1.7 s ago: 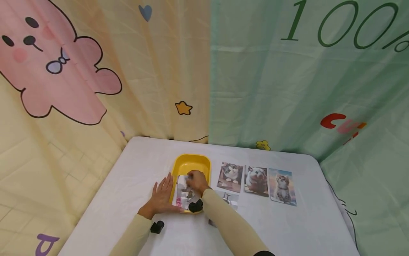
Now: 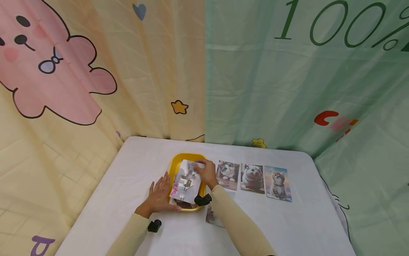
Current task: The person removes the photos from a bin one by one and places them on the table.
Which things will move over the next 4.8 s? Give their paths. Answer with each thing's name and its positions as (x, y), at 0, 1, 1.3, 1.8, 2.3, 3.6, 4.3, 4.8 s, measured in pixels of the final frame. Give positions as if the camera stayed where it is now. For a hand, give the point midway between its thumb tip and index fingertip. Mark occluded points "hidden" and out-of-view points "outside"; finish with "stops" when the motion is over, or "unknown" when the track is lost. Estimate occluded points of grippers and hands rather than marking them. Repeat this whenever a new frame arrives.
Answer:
photo of gray kitten with pink flowers: (187, 182) (232, 196) (245, 209) (251, 219) stops
panda photo: (185, 203) (185, 203) (185, 203) (185, 203) (185, 203) (185, 203) (184, 190) (183, 189)
right hand: (192, 165) (236, 176) (248, 188) (254, 200) (257, 196) (187, 172) (182, 178) (182, 178)

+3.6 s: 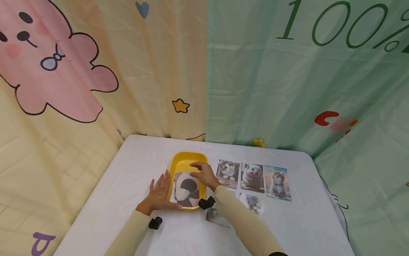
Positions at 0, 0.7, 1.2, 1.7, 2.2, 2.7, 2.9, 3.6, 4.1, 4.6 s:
panda photo: (187, 189) (186, 188) (185, 187) (185, 187) (195, 178) (227, 188) (243, 195) (284, 222) (284, 227) (284, 226)
right hand: (188, 170) (182, 177) (182, 176) (184, 174) (201, 163) (230, 172) (246, 177) (286, 202) (285, 208) (277, 191)

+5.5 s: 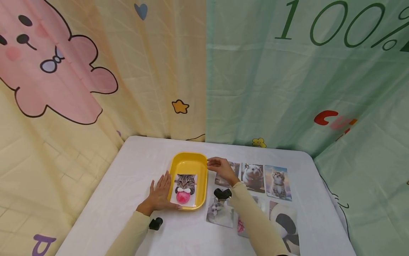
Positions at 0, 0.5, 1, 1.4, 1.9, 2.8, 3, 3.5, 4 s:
photo of tabby cat with pink ball: (185, 190) (185, 190) (184, 190) (184, 189) (184, 188) (218, 178) (229, 181) (274, 197) hidden
right hand: (206, 165) (185, 170) (182, 176) (181, 174) (182, 174) (222, 163) (235, 165) (278, 182) unknown

